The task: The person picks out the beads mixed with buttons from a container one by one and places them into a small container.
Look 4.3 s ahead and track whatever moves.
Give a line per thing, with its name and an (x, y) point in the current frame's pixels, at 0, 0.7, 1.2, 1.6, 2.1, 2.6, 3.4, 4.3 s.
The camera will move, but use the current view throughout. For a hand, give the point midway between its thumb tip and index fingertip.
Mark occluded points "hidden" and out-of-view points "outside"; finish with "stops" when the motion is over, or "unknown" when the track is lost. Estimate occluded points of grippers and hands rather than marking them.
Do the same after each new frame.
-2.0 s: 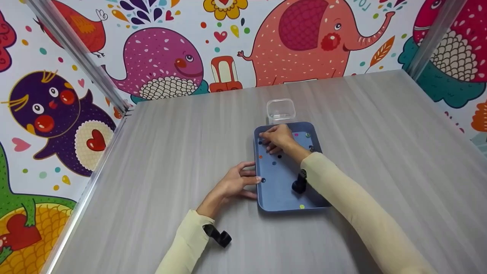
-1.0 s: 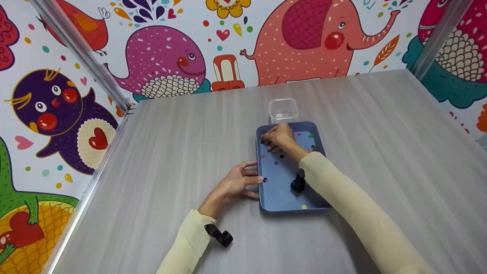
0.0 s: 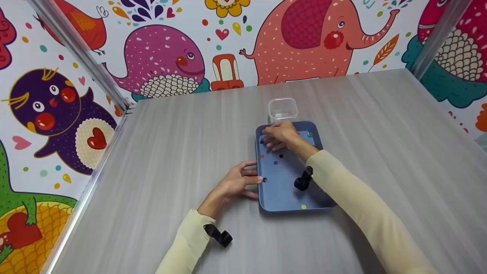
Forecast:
blue bead: (264, 132) (267, 125) (275, 117) (282, 114) (287, 113) (283, 113) (278, 114) (278, 114)
right hand: (264, 136) (269, 128) (276, 120) (282, 117) (287, 116) (290, 116) (295, 118) (316, 139)

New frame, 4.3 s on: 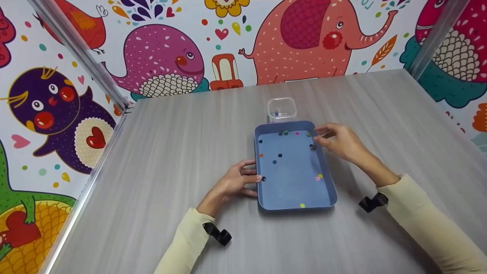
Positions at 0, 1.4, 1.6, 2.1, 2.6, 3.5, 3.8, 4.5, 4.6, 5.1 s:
left hand: (259, 173) (259, 173) (259, 173) (259, 173) (256, 171) (269, 152) (274, 145) (278, 137) stops
right hand: (315, 139) (320, 157) stops

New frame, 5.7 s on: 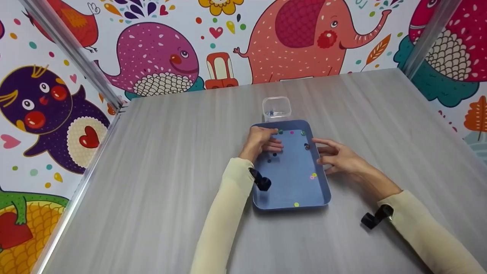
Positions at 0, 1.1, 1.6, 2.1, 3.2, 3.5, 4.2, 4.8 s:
olive green bead: hidden hidden hidden (276, 132) (283, 129) (281, 125) (277, 115) (273, 111)
left hand: (276, 136) (275, 137) (275, 137) (275, 138) (282, 135) (280, 130) (277, 119) (272, 115)

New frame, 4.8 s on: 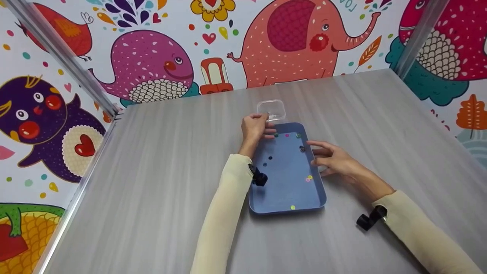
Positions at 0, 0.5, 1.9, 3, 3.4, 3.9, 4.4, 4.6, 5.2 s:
dark green bead: (276, 135) (276, 135) (276, 135) (276, 135) (277, 134) (276, 131) (277, 124) (276, 120) (274, 115)
left hand: (267, 119) (267, 118) (276, 133) (276, 138) (277, 139) (275, 137) (275, 130) (275, 127) (273, 120)

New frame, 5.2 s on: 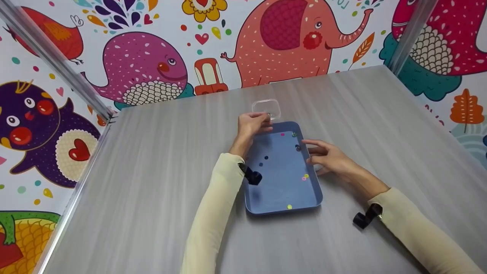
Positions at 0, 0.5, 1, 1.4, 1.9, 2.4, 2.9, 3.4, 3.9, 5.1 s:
left hand: (268, 120) (265, 115) (264, 114) (260, 113) (262, 114) (270, 117) (278, 124) (286, 131) (289, 132) (293, 135)

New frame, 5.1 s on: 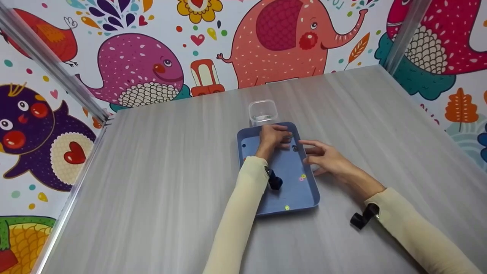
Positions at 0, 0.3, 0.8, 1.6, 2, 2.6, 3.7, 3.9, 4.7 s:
green bead: (291, 135) hidden hidden (292, 134) (290, 130) (287, 124) (264, 111) (261, 109) hidden
left hand: (290, 136) (291, 137) (291, 137) (291, 138) (289, 135) (286, 128) (264, 114) (260, 112) (258, 115)

